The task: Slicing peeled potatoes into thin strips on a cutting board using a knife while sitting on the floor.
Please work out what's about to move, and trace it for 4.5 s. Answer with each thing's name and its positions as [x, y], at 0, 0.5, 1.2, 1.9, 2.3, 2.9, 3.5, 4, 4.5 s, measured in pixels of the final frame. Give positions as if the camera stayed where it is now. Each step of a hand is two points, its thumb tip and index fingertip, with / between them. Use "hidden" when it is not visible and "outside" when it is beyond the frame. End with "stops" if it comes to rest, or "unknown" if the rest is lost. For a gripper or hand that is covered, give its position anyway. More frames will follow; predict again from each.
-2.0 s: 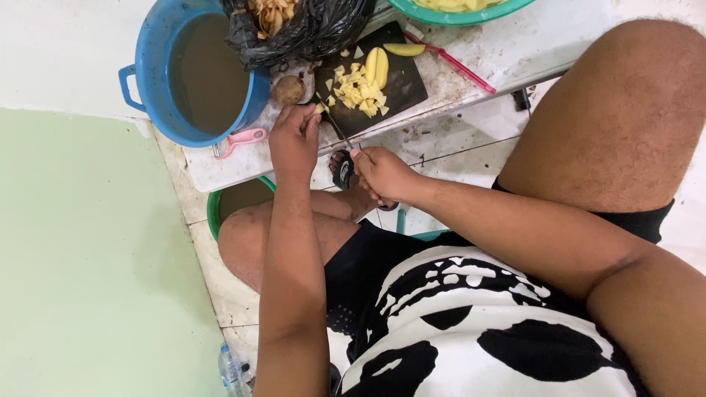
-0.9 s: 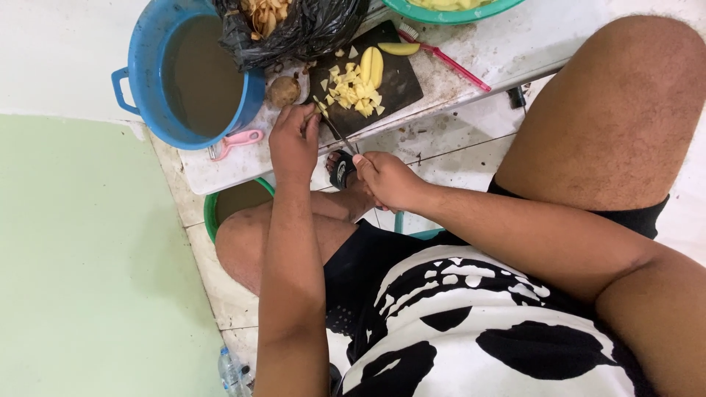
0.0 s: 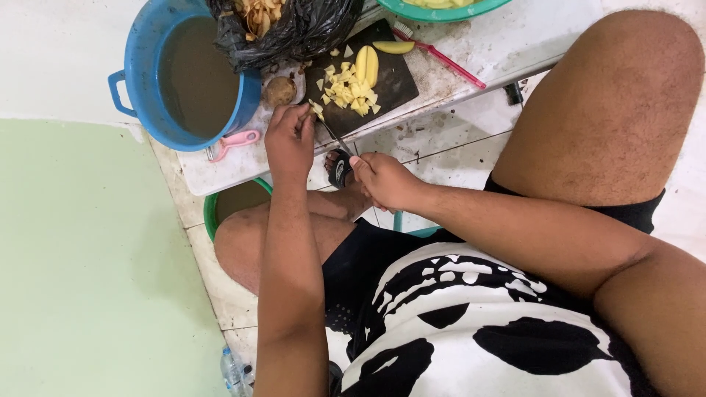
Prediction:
right hand: [362, 163]/[358, 183] [356, 155]/[352, 173] [359, 160]/[358, 182] [356, 155]/[353, 175] [363, 151]/[359, 167] [360, 157]/[355, 177] [365, 147]/[361, 167] [362, 159]/[360, 180] [362, 159]/[359, 180]

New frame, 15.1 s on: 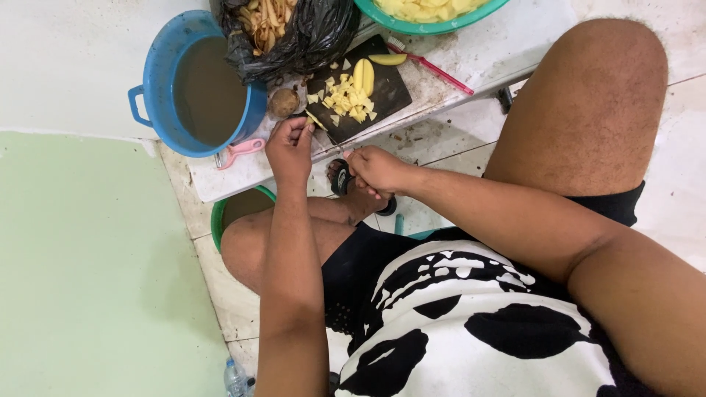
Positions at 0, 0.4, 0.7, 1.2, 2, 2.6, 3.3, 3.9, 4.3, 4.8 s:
kitchen knife: [335, 143] [345, 135] [359, 125] [385, 115] [381, 112] stops
left hand: [312, 126]/[307, 121] [312, 121]/[307, 117] [317, 120]/[310, 95] [342, 123]/[341, 92] [287, 97]/[285, 109] [305, 107]/[303, 100] [306, 101]/[307, 98] [298, 100]/[294, 97] [298, 97]/[294, 93] [308, 104]/[306, 99]
right hand: [356, 158]/[353, 176] [361, 151]/[362, 172] [366, 144]/[372, 134] [402, 141]/[410, 126] [408, 140]/[404, 127] stops

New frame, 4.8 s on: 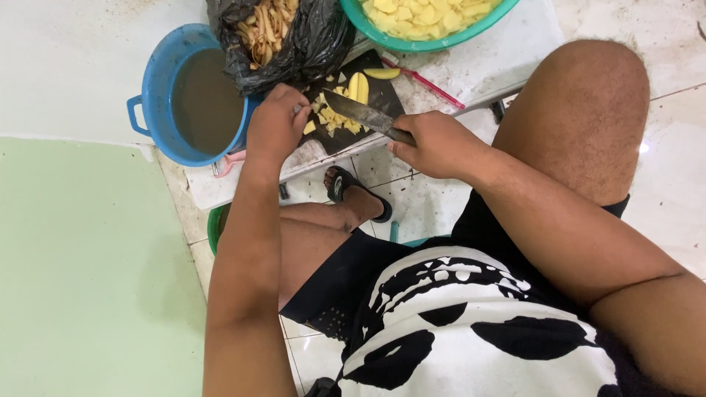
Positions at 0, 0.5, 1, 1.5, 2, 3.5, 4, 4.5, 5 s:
kitchen knife: [373, 119] [345, 149] [339, 154] [338, 160] [337, 158] [331, 152] [334, 153] [335, 154] [332, 146]
left hand: [306, 109]/[305, 104] [311, 128]/[308, 122] [316, 137]/[310, 132] [317, 143]/[310, 138] [316, 140]/[310, 136] stops
right hand: [398, 144]/[395, 136] [358, 165]/[358, 185] [358, 168]/[357, 192] [353, 172]/[357, 199] [349, 166]/[351, 195] [344, 162]/[347, 192] [350, 165]/[352, 192] [350, 166]/[352, 192] [347, 160]/[349, 184]

